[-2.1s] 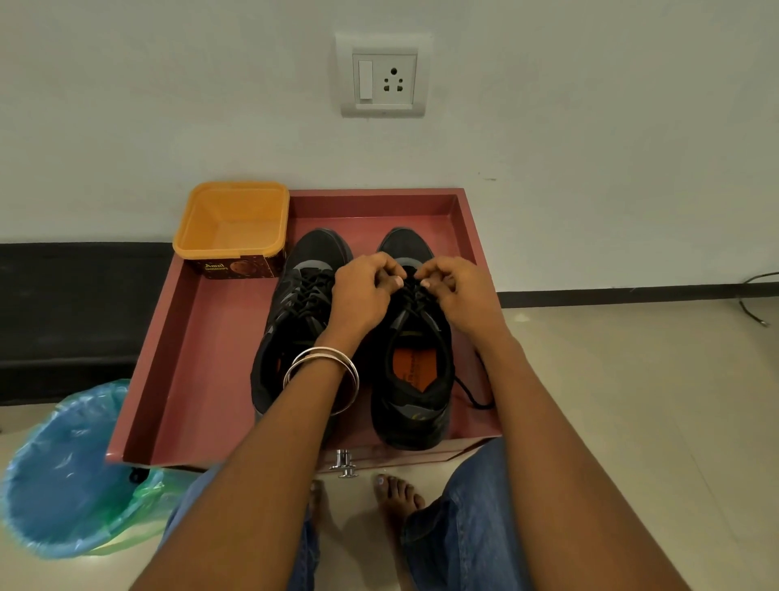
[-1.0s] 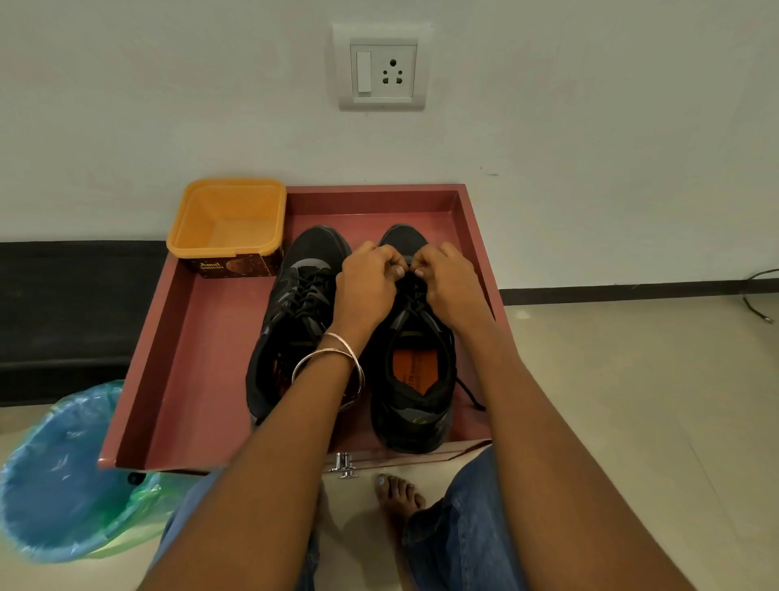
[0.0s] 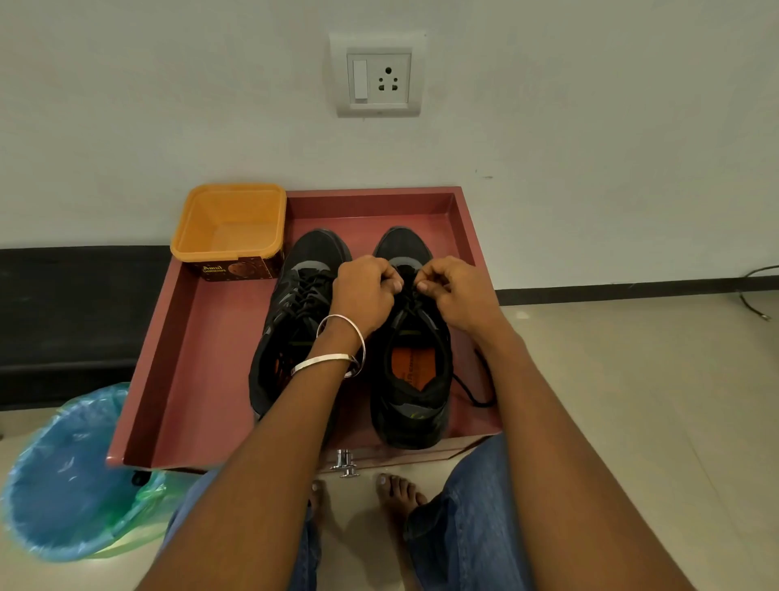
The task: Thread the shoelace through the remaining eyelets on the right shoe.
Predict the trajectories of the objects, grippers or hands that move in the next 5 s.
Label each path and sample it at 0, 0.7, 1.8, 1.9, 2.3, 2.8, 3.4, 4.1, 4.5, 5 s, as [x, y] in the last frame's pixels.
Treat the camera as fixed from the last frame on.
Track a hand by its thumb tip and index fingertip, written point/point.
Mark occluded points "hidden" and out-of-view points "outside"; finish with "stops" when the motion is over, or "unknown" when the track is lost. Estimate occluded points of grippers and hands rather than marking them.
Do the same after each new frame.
black shoelace: [409, 290] [410, 287] [406, 298] [406, 298] [406, 298] [411, 310] [463, 286] [520, 108] [522, 78] [515, 72]
left hand: [391, 282]/[397, 285] [389, 272]/[396, 275] [386, 312]/[373, 325] [383, 314]/[371, 325] [391, 302]/[372, 309] [398, 326]/[380, 317] [391, 238]/[428, 230] outside outside outside
right hand: [423, 286]/[417, 289] [429, 276]/[418, 279] [424, 306]/[431, 318] [425, 307]/[432, 318] [425, 308]/[435, 319] [418, 322]/[434, 331] [510, 211]/[491, 216] outside outside outside

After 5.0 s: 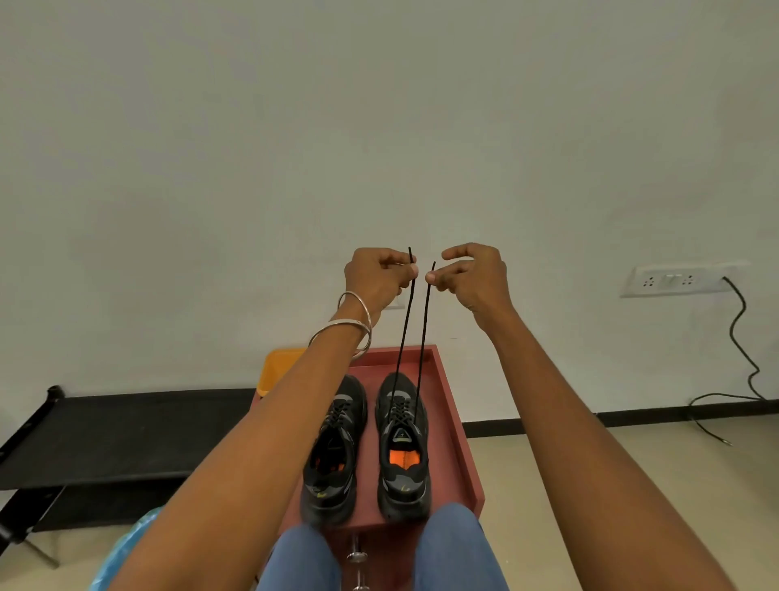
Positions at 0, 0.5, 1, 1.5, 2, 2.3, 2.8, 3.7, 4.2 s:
black shoelace: [414, 329] [418, 327] [416, 324] [413, 326] [408, 344] [395, 351] [410, 387] [404, 434] [401, 432]
left hand: [414, 269]/[413, 260] [420, 267]/[423, 267] [404, 289]/[418, 276] [419, 322]/[425, 326] [417, 329]/[419, 325] [394, 319]/[397, 312] [399, 401]/[407, 398] [393, 435]/[397, 443] [398, 435]/[383, 442]
right hand: [427, 276]/[443, 261] [423, 270]/[447, 243] [420, 270]/[438, 246] [452, 283]/[449, 277] [434, 359]/[435, 360] [397, 364]/[397, 365] [412, 372]/[410, 369] [412, 436]/[407, 434] [408, 453]/[409, 445]

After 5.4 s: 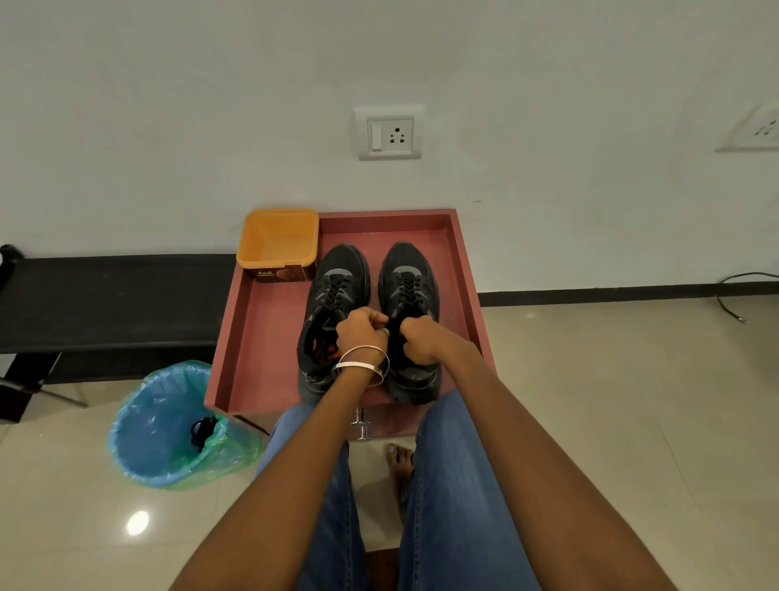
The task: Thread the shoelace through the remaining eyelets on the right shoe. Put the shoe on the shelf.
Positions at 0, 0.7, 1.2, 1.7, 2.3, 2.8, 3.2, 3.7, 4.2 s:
black sneaker: [410, 318] [408, 325] [408, 299] [421, 247] [254, 42] outside outside [158, 281] [167, 280]
black sneaker: [332, 319] [335, 320] [352, 301] [359, 264] [218, 129] outside outside [129, 298] [140, 298]
black shoelace: [408, 306] [407, 299] [407, 278] [420, 227] [259, 16] outside outside [165, 271] [173, 270]
left hand: [384, 331]/[386, 323] [333, 371]/[334, 350] [364, 364]/[355, 344] [356, 359]/[357, 322] [160, 132]/[180, 128] outside outside [82, 345]/[98, 334] [88, 363]/[103, 336]
right hand: [413, 343]/[408, 343] [394, 374]/[406, 354] [395, 352]/[402, 339] [412, 299]/[414, 293] [227, 131]/[245, 125] outside outside [134, 340]/[146, 331] [149, 337]/[159, 324]

